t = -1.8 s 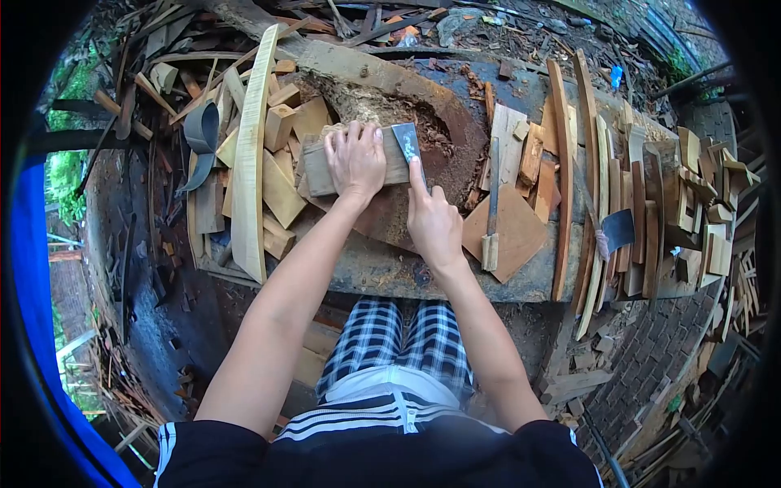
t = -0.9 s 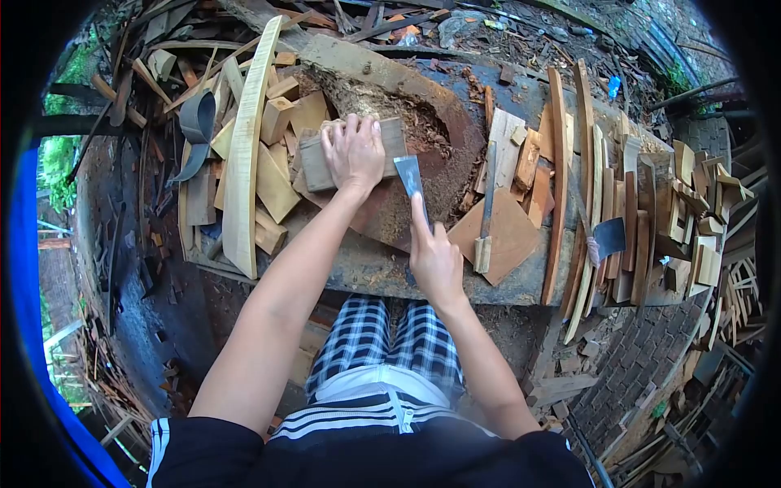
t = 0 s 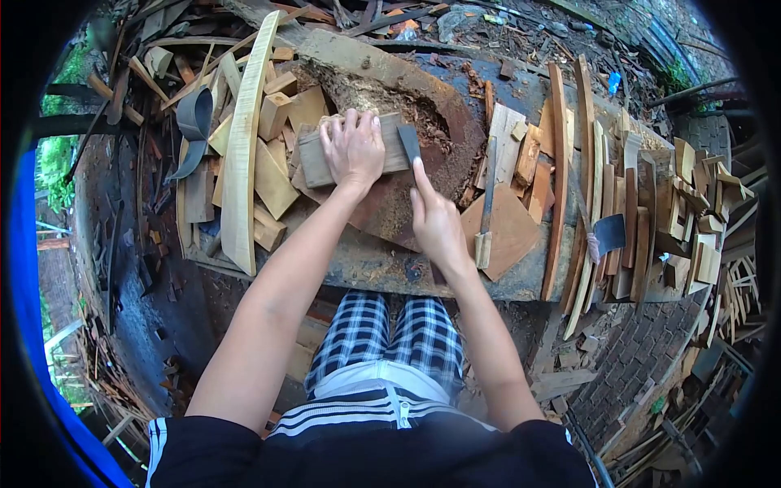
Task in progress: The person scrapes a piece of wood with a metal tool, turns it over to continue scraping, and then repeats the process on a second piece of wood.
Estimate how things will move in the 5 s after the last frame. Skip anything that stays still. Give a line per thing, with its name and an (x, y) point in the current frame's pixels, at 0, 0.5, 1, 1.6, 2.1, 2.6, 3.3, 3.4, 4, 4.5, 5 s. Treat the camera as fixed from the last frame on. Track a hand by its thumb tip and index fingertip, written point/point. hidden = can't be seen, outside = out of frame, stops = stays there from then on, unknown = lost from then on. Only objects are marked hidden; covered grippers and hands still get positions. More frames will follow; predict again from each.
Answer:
wide metal chisel with dark wooden handle: (422, 193) (418, 179) (427, 213) (427, 207) (427, 214) (419, 196) (419, 194) (416, 182) (424, 218) (427, 189) (431, 232)
right hand: (415, 193)/(420, 157) (414, 173)/(416, 141) (422, 209)/(424, 178) (422, 203)/(424, 169) (425, 229)/(428, 187) (423, 215)/(418, 171) (422, 212)/(418, 169) (419, 198)/(414, 156) (418, 213)/(421, 180) (425, 183)/(423, 152) (427, 223)/(429, 186)

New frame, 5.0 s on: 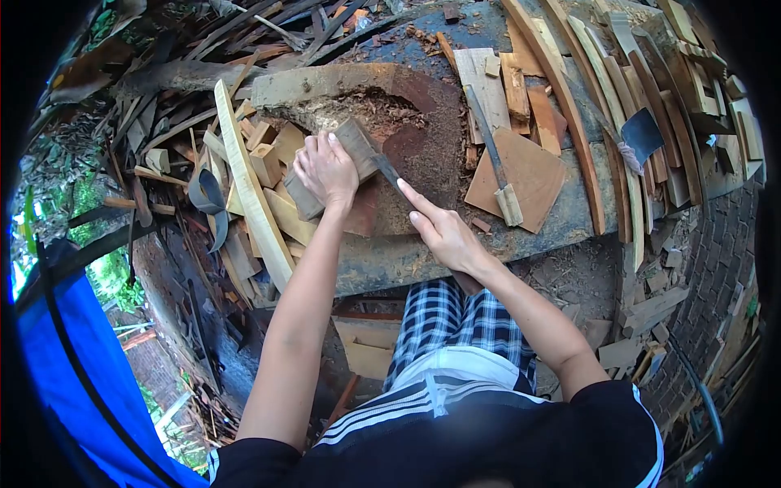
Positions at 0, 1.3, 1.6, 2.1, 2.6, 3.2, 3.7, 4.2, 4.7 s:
wide metal chisel with dark wooden handle: (423, 218) (413, 197) (387, 165) (407, 193) (400, 179) (406, 186) (414, 227) (437, 239) (424, 236)
left hand: (332, 136)/(327, 133) (332, 137)/(328, 132) (332, 135)/(328, 132) (331, 135)/(327, 132) (331, 135)/(329, 133) (332, 135)/(331, 132) (331, 135)/(328, 130) (349, 146)/(349, 142) (350, 145)/(347, 141)
right hand: (415, 211)/(404, 173) (404, 199)/(389, 157) (383, 172)/(366, 132) (413, 207)/(390, 165) (409, 194)/(380, 153) (411, 198)/(385, 158) (418, 238)/(397, 199) (428, 227)/(427, 195) (422, 238)/(410, 200)

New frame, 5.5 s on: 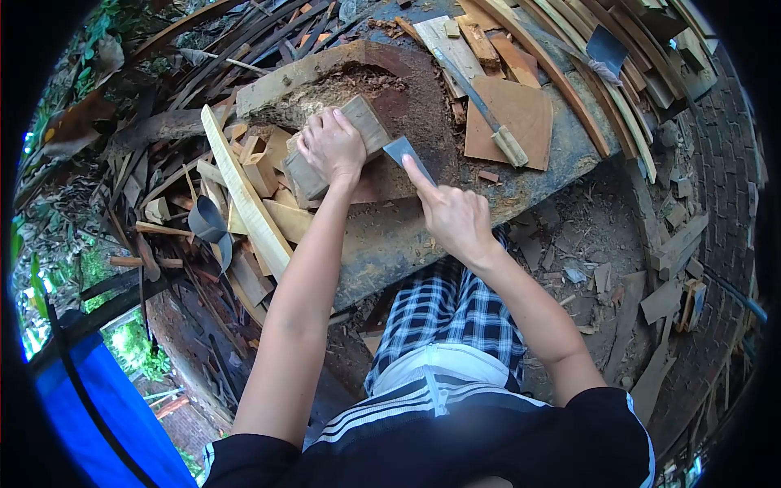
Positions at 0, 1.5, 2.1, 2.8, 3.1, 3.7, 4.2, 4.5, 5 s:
wide metal chisel with dark wooden handle: (431, 190) (409, 161) (404, 151) (396, 145) (407, 155) (409, 157) (387, 123) (382, 126) (434, 191)
right hand: (434, 198)/(410, 158) (405, 166)/(385, 129) (409, 165)/(382, 127) (392, 149)/(371, 117) (405, 162)/(385, 127) (407, 161)/(382, 128) (391, 133)/(362, 101) (386, 131)/(355, 98) (414, 162)/(404, 137)

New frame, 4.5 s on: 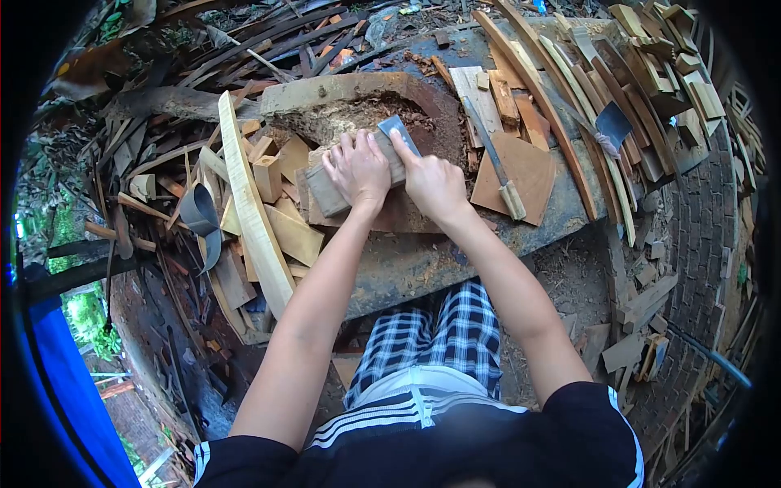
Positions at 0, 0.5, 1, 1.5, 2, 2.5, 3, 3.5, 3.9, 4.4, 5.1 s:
wide metal chisel with dark wooden handle: (415, 163) (452, 233) (447, 240) (446, 259) (445, 228) (448, 254) (444, 226) (449, 246) (445, 241) (437, 198) (438, 268)
left hand: (369, 137)/(364, 134) (385, 148)/(380, 142) (392, 146)/(384, 142) (389, 146)/(382, 142) (390, 146)/(382, 143) (389, 146)/(381, 142) (389, 142)/(379, 137) stops
right hand: (417, 168)/(395, 131) (441, 204)/(433, 178) (438, 213)/(433, 187) (437, 234)/(435, 204) (434, 195)/(430, 166) (433, 211)/(431, 182) (430, 190)/(426, 163) (436, 219)/(434, 189) (434, 212)/(431, 184) (425, 170)/(418, 151) (430, 241)/(422, 213)

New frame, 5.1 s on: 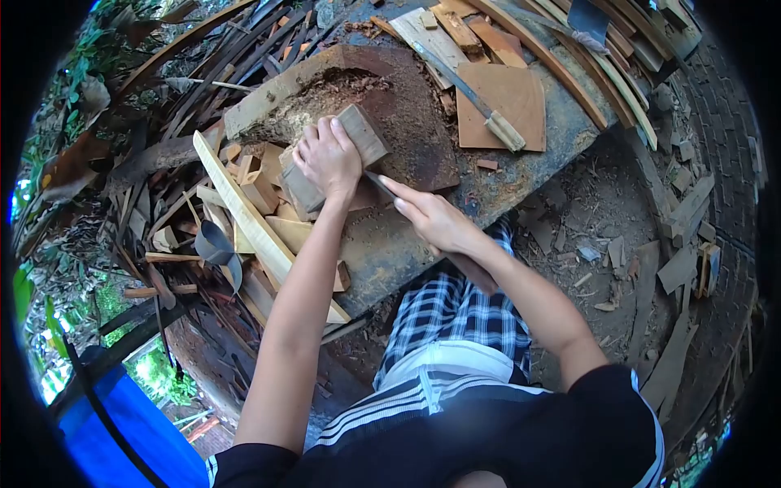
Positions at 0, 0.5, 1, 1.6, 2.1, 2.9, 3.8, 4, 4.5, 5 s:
wide metal chisel with dark wooden handle: (428, 229) (437, 208) (419, 172) (407, 172) (419, 172) (446, 210) (438, 183) (436, 181) (431, 176) (437, 180)
left hand: (334, 119)/(330, 116) (337, 121)/(331, 119) (338, 124)/(332, 122) (330, 123)/(330, 116) (345, 179)/(330, 135) (342, 123)/(333, 115) (343, 122)/(337, 119) stops
right hand: (408, 204)/(395, 177) (410, 177)/(398, 154) (393, 148)/(382, 126) (371, 144)/(394, 113) (377, 176)/(389, 102) (423, 179)/(411, 148) (411, 153)/(396, 132) stops

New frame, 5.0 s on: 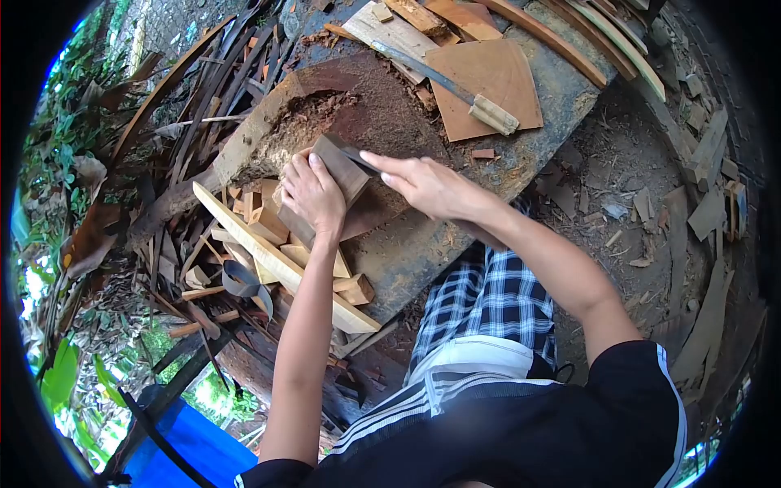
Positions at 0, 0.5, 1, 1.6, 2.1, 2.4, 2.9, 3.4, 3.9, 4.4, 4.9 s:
grey-brown rectangular wood block: (323, 188) (322, 188) (322, 188) (324, 188) (323, 184) (324, 186) (324, 185) (324, 187) (322, 187) (322, 195) (304, 199)
wide metal chisel with dark wooden handle: (422, 196) (421, 197) (415, 189) (401, 179) (442, 225) (444, 218) (426, 200) (420, 194) (419, 192) (450, 187) (498, 199)
right hand: (388, 175)/(368, 152) (385, 172)/(365, 152) (380, 168)/(362, 147) (369, 160)/(353, 140) (407, 200)/(388, 175) (406, 194)/(384, 167) (393, 175)/(370, 149) (386, 174)/(367, 152) (385, 170)/(363, 147) (418, 158)/(403, 128) (472, 194)/(456, 154)

